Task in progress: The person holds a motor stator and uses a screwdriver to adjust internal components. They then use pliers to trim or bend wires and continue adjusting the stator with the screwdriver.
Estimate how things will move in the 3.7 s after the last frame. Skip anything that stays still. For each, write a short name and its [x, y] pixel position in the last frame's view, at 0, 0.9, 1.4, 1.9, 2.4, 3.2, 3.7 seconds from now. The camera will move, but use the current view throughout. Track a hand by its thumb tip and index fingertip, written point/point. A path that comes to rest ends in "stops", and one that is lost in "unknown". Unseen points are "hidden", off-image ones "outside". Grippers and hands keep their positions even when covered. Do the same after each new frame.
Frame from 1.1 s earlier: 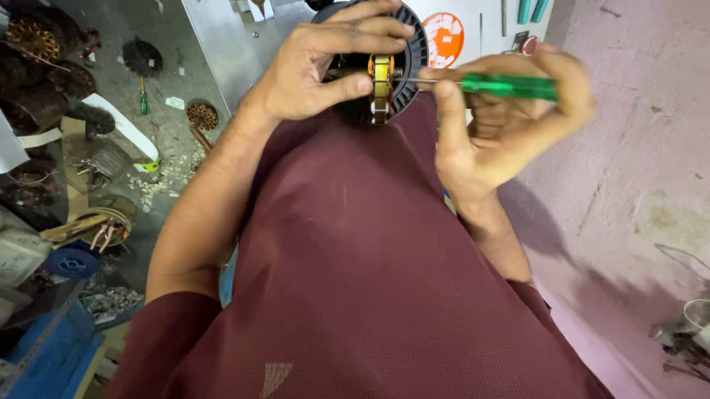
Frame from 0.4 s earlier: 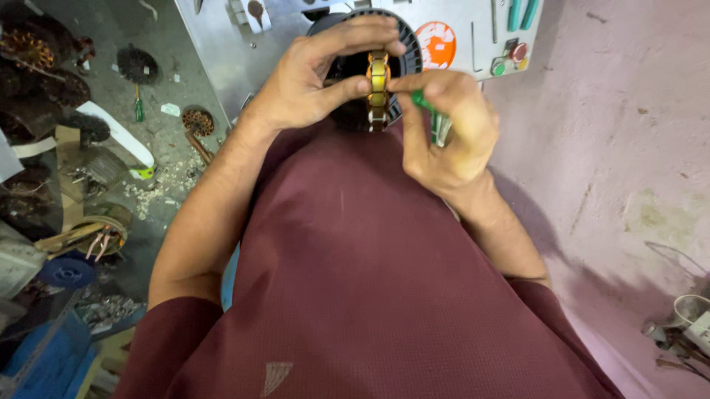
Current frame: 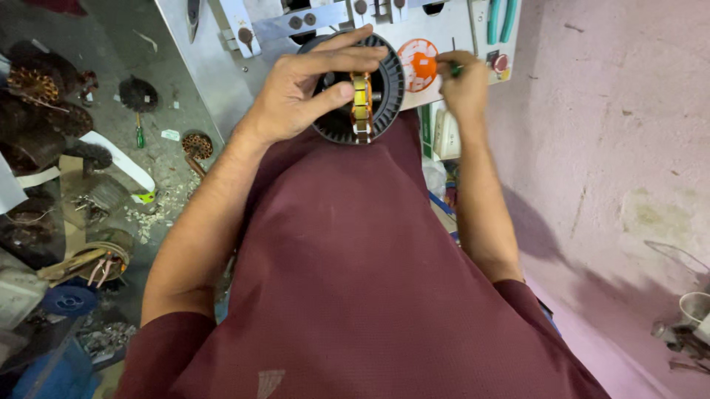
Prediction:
green-handled screwdriver: [455, 70] [467, 118] [438, 158] [415, 140] [409, 136] [397, 130] [420, 90]
copper-wound motor stator with shaft: [361, 102] [355, 65] [355, 65] [355, 65] [358, 101] [359, 100] [363, 104]
small white insulation piece: hidden [425, 110] [402, 113] [377, 116] [373, 104] [369, 102] [377, 106]
left hand: [355, 93]/[372, 66] [407, 140]/[415, 119] [374, 136]/[381, 125] [358, 123]/[359, 110] [354, 111]/[369, 74] [350, 103]/[369, 74] [355, 123]/[369, 75]
right hand: [443, 60]/[440, 53] [437, 114]/[442, 112] [393, 141]/[401, 130] [388, 118]/[395, 112] [379, 111]/[387, 104] [375, 106]/[377, 99] [382, 107]/[386, 93]

